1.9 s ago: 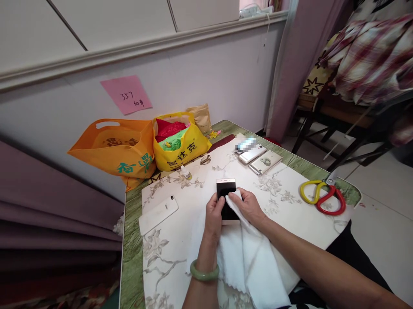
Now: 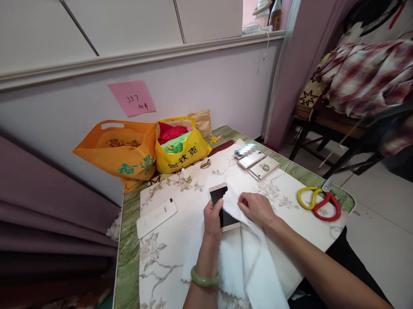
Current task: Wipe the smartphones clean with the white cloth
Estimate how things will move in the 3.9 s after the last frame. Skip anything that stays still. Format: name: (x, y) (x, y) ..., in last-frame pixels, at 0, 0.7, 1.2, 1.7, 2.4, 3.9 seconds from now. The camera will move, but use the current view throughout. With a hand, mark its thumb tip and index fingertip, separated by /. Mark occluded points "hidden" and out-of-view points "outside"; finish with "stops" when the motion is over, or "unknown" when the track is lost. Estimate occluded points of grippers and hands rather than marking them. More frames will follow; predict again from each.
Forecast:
black-screened smartphone: (224, 208) (224, 207) (224, 208) (228, 208) (224, 208) (232, 212)
white cloth: (241, 251) (241, 250) (240, 249) (242, 253) (242, 257) (262, 267)
left hand: (224, 199)/(224, 196) (224, 200)/(224, 197) (224, 201)/(225, 196) (221, 200)/(228, 204) (216, 198)/(224, 200) (223, 203)/(228, 205)
right hand: (244, 204)/(242, 205) (248, 205)/(247, 207) (240, 197)/(243, 202) (232, 198)/(241, 207) (225, 210)/(229, 206) (237, 203)/(237, 205)

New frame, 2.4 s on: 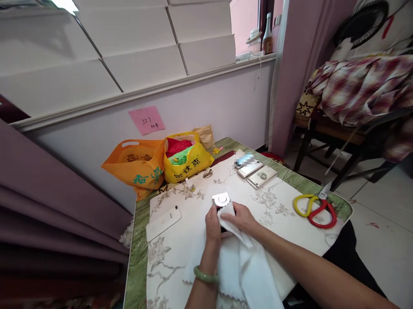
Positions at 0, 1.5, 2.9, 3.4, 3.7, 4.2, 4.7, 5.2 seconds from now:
black-screened smartphone: (223, 215) (229, 218) (230, 216) (232, 217) (233, 217) (236, 203) (227, 202) (228, 204)
white cloth: (239, 261) (257, 272) (251, 239) (251, 243) (253, 245) (247, 253) (242, 253) (242, 255)
left hand: (215, 205)/(223, 207) (221, 209)/(226, 212) (220, 208)/(224, 219) (225, 207)/(229, 218) (230, 208)/(231, 213) (238, 211)/(233, 217) (215, 207)/(219, 210) (227, 209)/(220, 207)
right hand: (223, 216)/(228, 213) (234, 210)/(235, 212) (246, 183)/(241, 186) (232, 201)/(229, 199) (231, 199)/(230, 205) (239, 189)/(235, 190) (237, 193)/(236, 193) (239, 191)/(236, 194)

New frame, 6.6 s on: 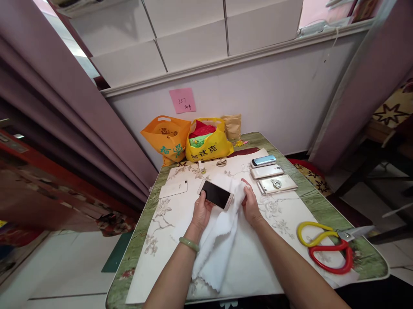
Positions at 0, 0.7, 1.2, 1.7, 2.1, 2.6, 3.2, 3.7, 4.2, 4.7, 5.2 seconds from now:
black-screened smartphone: (216, 194) (220, 195) (220, 196) (222, 198) (227, 198) (228, 200) (232, 199) (230, 198) (225, 190) (225, 195) (226, 195)
left hand: (205, 191)/(211, 192) (220, 201)/(221, 191) (217, 197)/(221, 193) (220, 199)/(220, 191) (227, 210)/(223, 189) (230, 210)/(227, 193) (228, 208)/(227, 199) (230, 210)/(227, 204) (221, 200)/(216, 190) (217, 199)/(215, 194) (220, 201)/(219, 196)
right hand: (246, 187)/(243, 179) (227, 203)/(229, 186) (222, 204)/(227, 200) (232, 192)/(230, 198) (227, 197)/(231, 194) (237, 189)/(234, 191) (242, 187)/(240, 188) (245, 187)/(240, 189) (236, 190)/(238, 191) (235, 191)/(240, 190) (244, 187)/(241, 193)

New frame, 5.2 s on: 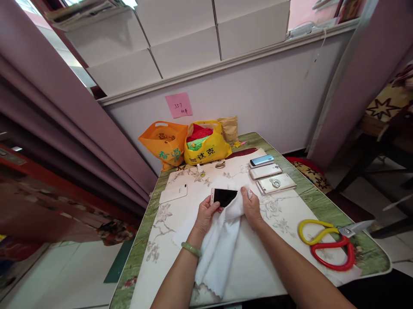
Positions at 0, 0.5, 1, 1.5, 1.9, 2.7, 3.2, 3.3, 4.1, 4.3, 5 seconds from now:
black-screened smartphone: (225, 197) (224, 196) (221, 194) (219, 195) (217, 195) (223, 204) (225, 204) (225, 204) (225, 205) (224, 205) (217, 201)
left hand: (220, 203)/(219, 198) (220, 204)/(217, 197) (214, 198)/(214, 196) (212, 197)/(213, 199) (215, 199)/(215, 198) (220, 201)/(224, 198) (224, 207)/(227, 198) (224, 207)/(227, 198) (224, 207)/(227, 199) (224, 207)/(227, 198) (213, 198)/(217, 196)
right hand: (243, 188)/(240, 194) (241, 189)/(238, 195) (232, 196)/(235, 193) (230, 198)/(233, 198) (240, 189)/(239, 201) (233, 196)/(228, 194) (226, 206)/(229, 200) (228, 201)/(230, 201) (228, 201)/(231, 200) (231, 197)/(232, 202) (226, 208)/(229, 192)

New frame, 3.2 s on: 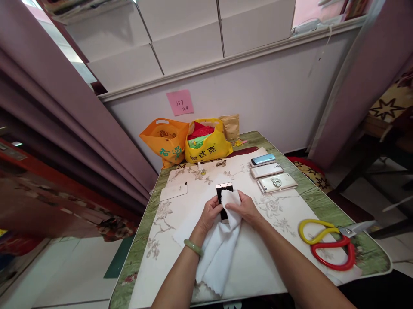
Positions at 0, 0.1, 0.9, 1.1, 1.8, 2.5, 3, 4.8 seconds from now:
black-screened smartphone: (226, 203) (226, 203) (226, 203) (225, 203) (218, 199) (221, 204) (219, 203) (213, 198)
left hand: (225, 205)/(228, 197) (225, 205)/(228, 196) (225, 205)/(228, 197) (225, 206)/(228, 197) (214, 196)/(218, 194) (217, 198)/(221, 204) (217, 198)/(220, 204) (211, 195)/(213, 194)
right hand: (227, 204)/(230, 198) (229, 200)/(231, 199) (229, 200)/(231, 198) (232, 196)/(233, 200) (227, 206)/(230, 191) (231, 201)/(228, 191) (225, 210)/(218, 204) (228, 225)/(235, 226)

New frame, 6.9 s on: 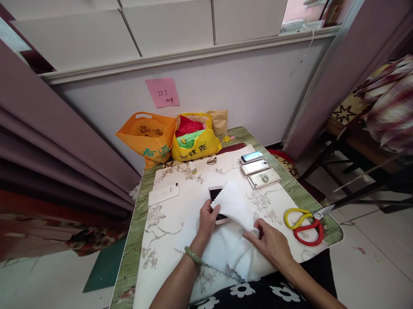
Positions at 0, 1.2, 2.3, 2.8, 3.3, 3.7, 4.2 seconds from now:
left hand: (221, 205)/(218, 202) (225, 203)/(226, 196) (217, 197)/(222, 197) (216, 196)/(222, 193) (211, 194)/(218, 190) (211, 194)/(221, 193) (211, 195)/(222, 194)
right hand: (249, 232)/(256, 233) (232, 207)/(228, 203) (228, 198)/(223, 193) (231, 212)/(220, 206) (224, 214)/(218, 198) (224, 229)/(216, 205) (224, 227)/(216, 204)

